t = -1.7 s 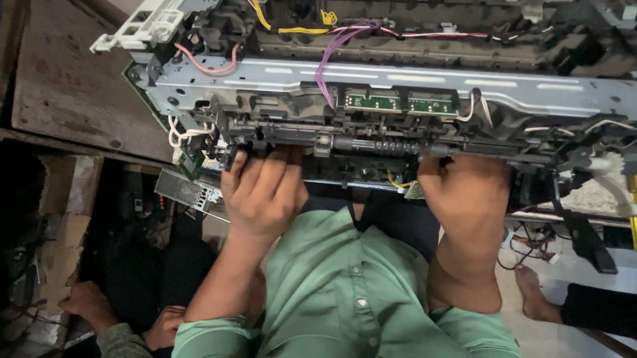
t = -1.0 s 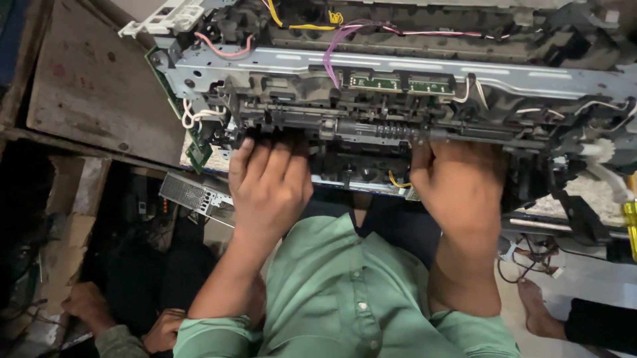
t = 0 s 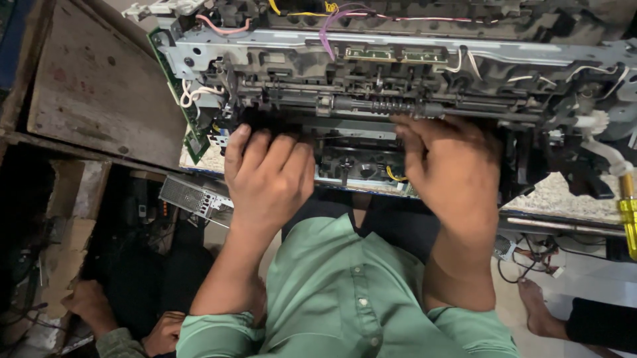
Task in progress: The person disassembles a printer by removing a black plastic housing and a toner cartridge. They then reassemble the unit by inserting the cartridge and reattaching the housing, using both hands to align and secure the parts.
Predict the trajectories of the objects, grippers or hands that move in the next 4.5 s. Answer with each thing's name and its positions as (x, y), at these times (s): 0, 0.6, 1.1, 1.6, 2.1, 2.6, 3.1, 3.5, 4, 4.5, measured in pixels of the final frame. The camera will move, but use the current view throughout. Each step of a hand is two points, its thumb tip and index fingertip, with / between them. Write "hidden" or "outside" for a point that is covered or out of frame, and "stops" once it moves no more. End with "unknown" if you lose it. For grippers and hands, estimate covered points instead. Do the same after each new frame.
open printer chassis: (381, 77) (379, 76) (381, 80) (386, 90) (389, 96) (392, 103) (392, 110) (387, 107) (379, 104) (383, 115)
thin metal rod: hidden (347, 137) (341, 138) hidden hidden hidden hidden hidden (416, 167) hidden
left hand: (304, 145)/(301, 147) (309, 147)/(305, 145) (311, 150)/(306, 148) (292, 157)/(298, 144) (252, 196)/(212, 201) (253, 201)/(210, 201) (261, 196)/(217, 202) (262, 195)/(217, 203) (262, 188)/(216, 198) (270, 184)/(228, 199)
right hand: (402, 129)/(398, 118) (380, 142)/(379, 124) (365, 140)/(367, 131) (403, 138)/(414, 136) (412, 146)/(432, 127) (416, 153)/(428, 148) (421, 164)/(440, 183) (451, 163)/(456, 162) (438, 179)/(446, 174) (403, 171)/(421, 179)

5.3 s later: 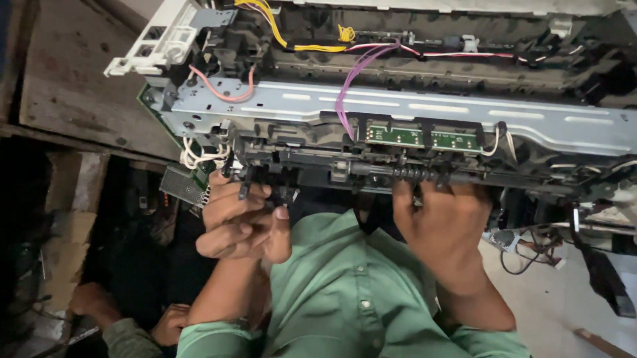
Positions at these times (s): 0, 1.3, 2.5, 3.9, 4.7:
open printer chassis: (400, 134) (397, 125) (404, 128) (414, 103) (421, 112)
left hand: (278, 203)/(237, 229) (286, 187)/(271, 206) (303, 187)/(296, 183) (324, 175)/(323, 169) (329, 175)/(320, 164)
right hand: (399, 183)/(413, 180) (367, 166)/(377, 163) (430, 183)/(447, 173) (381, 182)/(386, 177) (402, 165)/(403, 166)

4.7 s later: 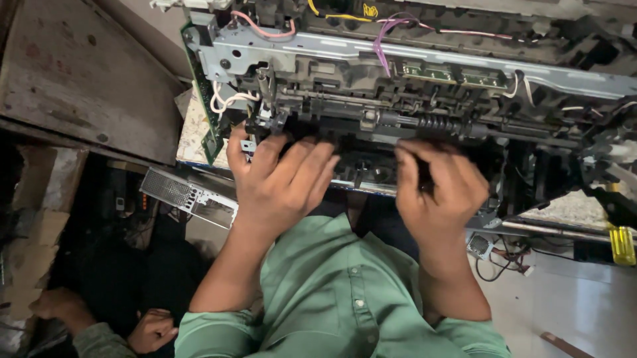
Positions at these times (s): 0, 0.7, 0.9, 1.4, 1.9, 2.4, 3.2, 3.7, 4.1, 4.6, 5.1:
open printer chassis: (423, 95) (416, 92) (413, 88) (413, 85) (410, 87) (404, 90) (400, 89) (395, 92) (387, 88) (393, 88) (394, 90)
left hand: (331, 157)/(324, 145) (328, 164)/(324, 153) (325, 169)/(325, 159) (367, 208)/(364, 202) (351, 164)/(349, 157) (349, 156)/(343, 149) (349, 159)/(344, 152) (338, 158)/(340, 150) (325, 156)/(337, 138) (317, 173)/(337, 130) (316, 166)/(324, 147)
right hand: (403, 147)/(405, 147) (386, 204)/(395, 213) (496, 185)/(603, 224) (483, 166)/(622, 194) (474, 171)/(609, 197) (471, 163)/(618, 183) (468, 167)/(615, 187) (466, 167)/(610, 184) (458, 157)/(591, 172) (464, 161)/(609, 178) (465, 164)/(609, 177)

